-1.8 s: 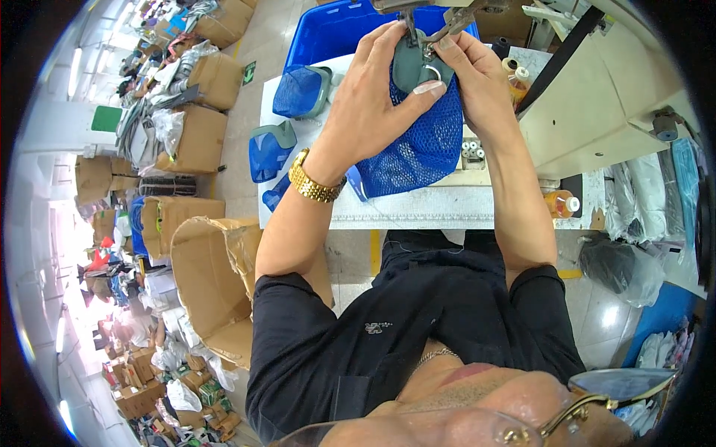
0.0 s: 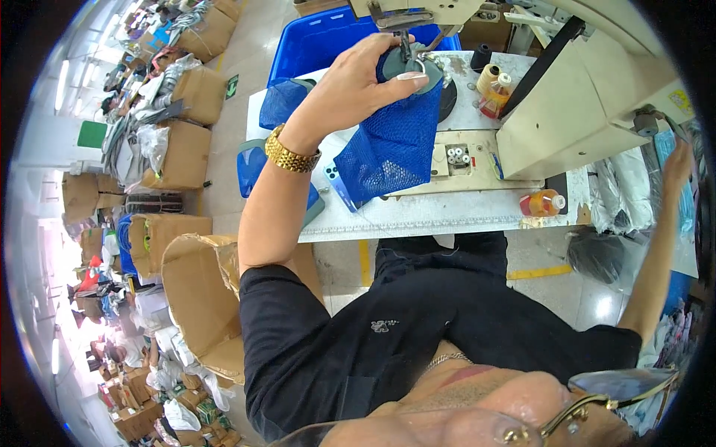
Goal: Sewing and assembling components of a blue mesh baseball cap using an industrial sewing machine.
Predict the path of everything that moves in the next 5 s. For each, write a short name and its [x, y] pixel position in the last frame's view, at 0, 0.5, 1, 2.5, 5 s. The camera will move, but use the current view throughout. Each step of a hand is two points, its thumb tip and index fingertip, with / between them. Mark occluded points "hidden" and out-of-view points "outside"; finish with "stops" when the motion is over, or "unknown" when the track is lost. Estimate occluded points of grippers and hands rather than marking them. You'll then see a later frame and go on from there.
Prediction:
blue mesh cap piece with grey-green trim and braided cord: [394, 129] [394, 131] [391, 125] [378, 111] [404, 87]
left hand: [419, 84]/[412, 46] [394, 118]/[393, 87] [383, 90]/[362, 87] [367, 75]/[365, 61] [384, 78]/[379, 62]
right hand: [675, 139]/[681, 130] [422, 93]/[415, 76] [409, 88]/[391, 75] [405, 82]/[390, 72] unknown

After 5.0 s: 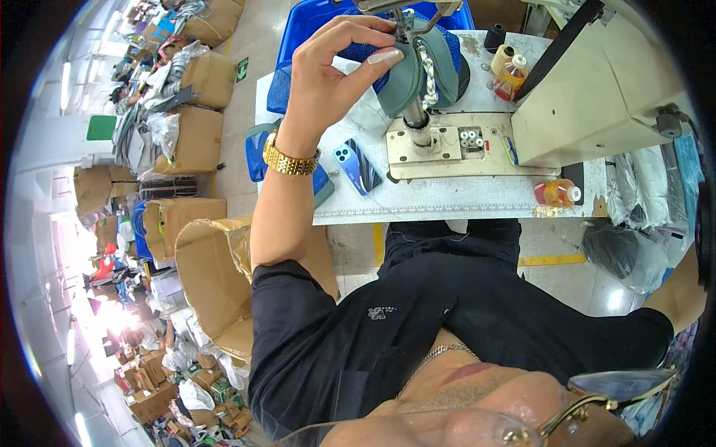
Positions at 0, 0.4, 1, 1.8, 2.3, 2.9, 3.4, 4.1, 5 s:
blue mesh cap piece with grey-green trim and braided cord: [416, 67] [415, 64] [412, 60] [407, 57] [389, 58] [378, 67] [361, 102] [360, 110] [366, 106]
left hand: [394, 58]/[389, 41] [400, 64]/[393, 42] [399, 66]/[393, 38] [395, 54]/[386, 32] [396, 51]/[380, 31] [394, 41]/[382, 37] [389, 60]/[388, 44] [387, 55]/[390, 37] [399, 96]/[400, 60]

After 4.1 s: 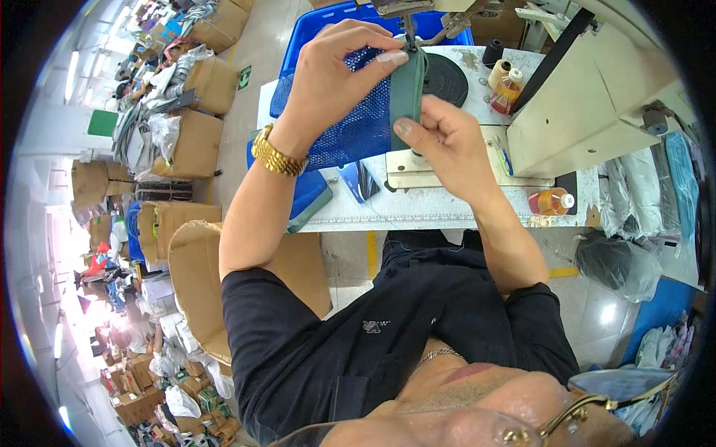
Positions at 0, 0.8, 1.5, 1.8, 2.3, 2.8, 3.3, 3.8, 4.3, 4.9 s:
blue mesh cap piece with grey-green trim and braided cord: [367, 112] [373, 107] [371, 91] [366, 77] [366, 69] [367, 68] [370, 76] [358, 98] [360, 113] [370, 121]
left hand: [395, 61]/[398, 44] [404, 100]/[407, 65] [411, 91]/[403, 54] [410, 104]/[403, 67] [408, 83]/[401, 45] [403, 100]/[401, 59] [400, 75]/[396, 38] [396, 62]/[392, 34] [391, 60]/[393, 36] [398, 53]/[414, 38]
right hand: [397, 128]/[395, 122] [412, 146]/[410, 143] [412, 128]/[406, 125] [413, 119]/[400, 113] [410, 96]/[399, 95] [420, 91]/[400, 88] [414, 88]/[398, 79] [395, 99]/[391, 91] [399, 78]/[391, 94] [407, 67]/[409, 90]

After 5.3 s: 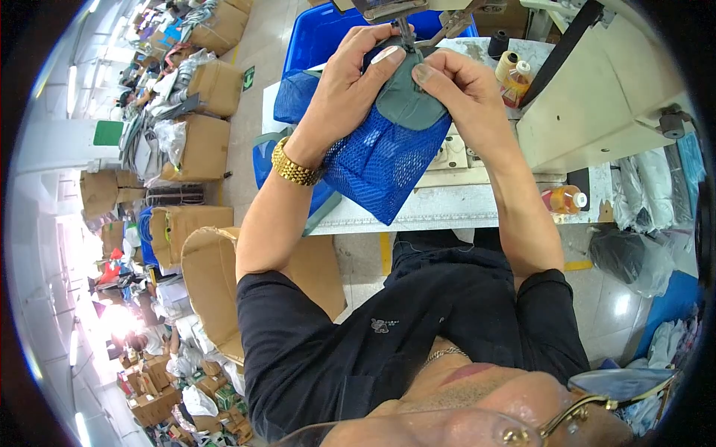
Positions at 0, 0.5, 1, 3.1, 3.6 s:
blue mesh cap piece with grey-green trim and braided cord: [389, 134] [404, 134] [410, 127] [422, 115] [452, 126]
left hand: [399, 57]/[398, 31] [415, 78]/[400, 29] [413, 72]/[401, 33] [424, 66]/[408, 20] [424, 82]/[399, 54]
right hand: [415, 71]/[418, 84] [427, 55]/[421, 68] [439, 48]/[428, 43] unknown

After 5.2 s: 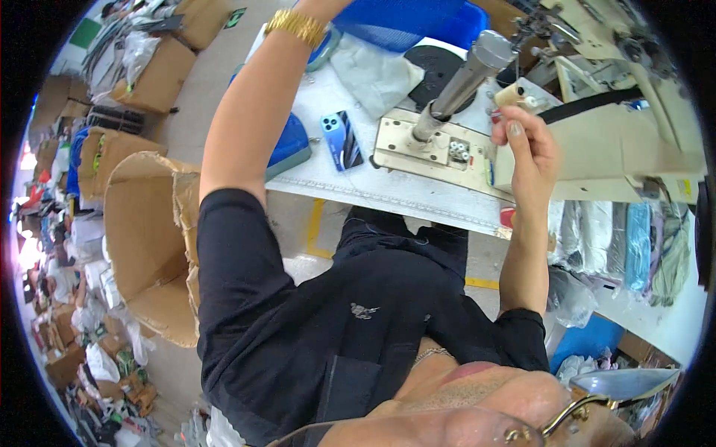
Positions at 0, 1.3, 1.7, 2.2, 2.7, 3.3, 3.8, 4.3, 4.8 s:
blue mesh cap piece with grey-green trim: [321, 47] [323, 50] [339, 86] [395, 208] [461, 246] [462, 123] [475, 89] [488, 78] [492, 79]
left hand: outside [313, 58]/[299, 56] [298, 108]/[295, 97] [341, 215]/[347, 197] [456, 204]/[440, 196] [459, 101]/[457, 72] [465, 45]/[464, 6] [474, 51]/[471, 35] [473, 36]/[473, 31]
right hand: [510, 124]/[501, 110] [415, 224]/[412, 215] [416, 162]/[415, 144] [428, 181]/[421, 178] [461, 170]/[460, 181] [499, 44]/[488, 35] [545, 68]/[536, 55] [506, 84]/[506, 75] [509, 54]/[510, 52]

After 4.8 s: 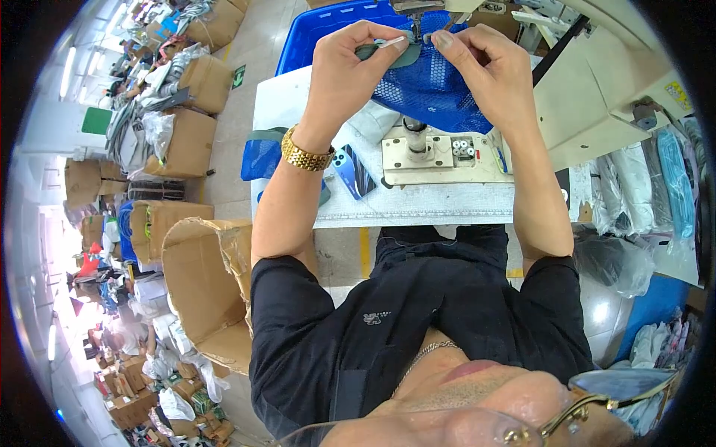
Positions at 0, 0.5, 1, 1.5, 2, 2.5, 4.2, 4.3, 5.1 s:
blue mesh cap piece with grey-green trim: [430, 78] [427, 77] [426, 78] [417, 75] [421, 77] [421, 67] [434, 59] stops
left hand: [399, 44]/[400, 38] [403, 41]/[402, 35] [404, 40]/[398, 35] [402, 49]/[394, 29] [399, 48]/[398, 38] [403, 48]/[395, 44] [399, 82]/[416, 66] [399, 81]/[415, 64] [403, 86]/[415, 71]
right hand: [436, 45]/[442, 41] [435, 41]/[438, 36] [443, 54]/[446, 46] [442, 51]/[439, 36] [439, 42]/[425, 27] [467, 54]/[467, 32] [475, 92]/[449, 80] [475, 91]/[450, 79] [477, 87]/[460, 77]

